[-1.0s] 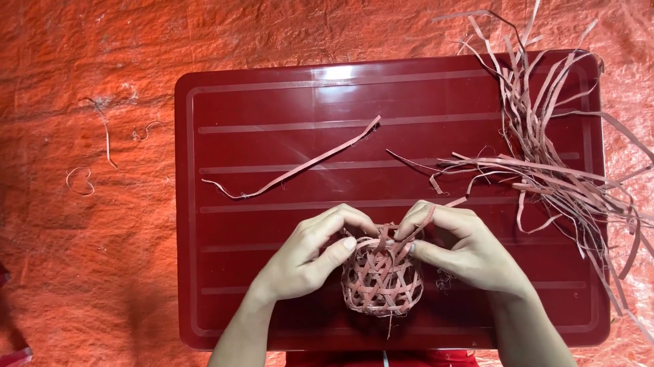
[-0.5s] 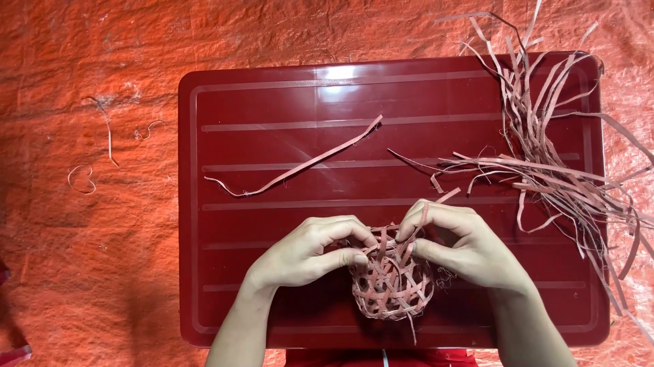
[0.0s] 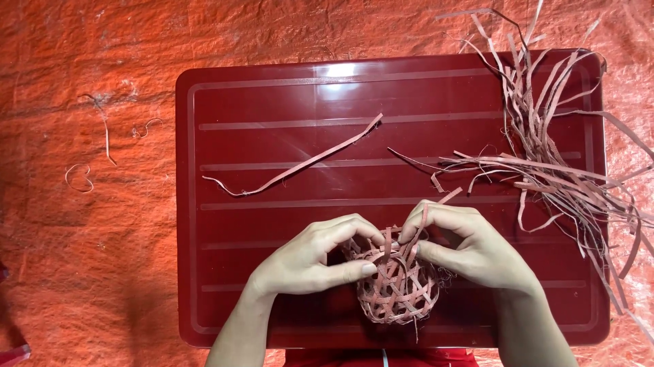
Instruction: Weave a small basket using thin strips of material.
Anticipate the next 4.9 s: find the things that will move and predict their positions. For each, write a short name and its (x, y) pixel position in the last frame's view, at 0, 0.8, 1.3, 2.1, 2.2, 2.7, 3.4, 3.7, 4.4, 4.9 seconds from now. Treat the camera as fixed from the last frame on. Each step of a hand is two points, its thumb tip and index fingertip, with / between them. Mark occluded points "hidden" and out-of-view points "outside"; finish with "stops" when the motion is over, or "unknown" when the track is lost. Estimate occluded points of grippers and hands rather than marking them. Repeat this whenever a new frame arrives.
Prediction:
left hand: (376, 268)/(385, 246) (380, 241)/(381, 242) (381, 253)/(387, 244) (378, 248)/(393, 236) (379, 253)/(393, 236) (382, 242)/(395, 226) (367, 230)/(385, 215) (370, 224)/(376, 234) (357, 208)/(346, 225) (393, 244)/(384, 241)
right hand: (406, 248)/(400, 244) (414, 246)/(399, 241) (410, 245)/(398, 242) (403, 265)/(402, 245) (404, 265)/(402, 247) (402, 256)/(401, 245) (396, 257)/(395, 246) (395, 258)/(395, 249) (399, 257)/(399, 248) (408, 246)/(410, 233)

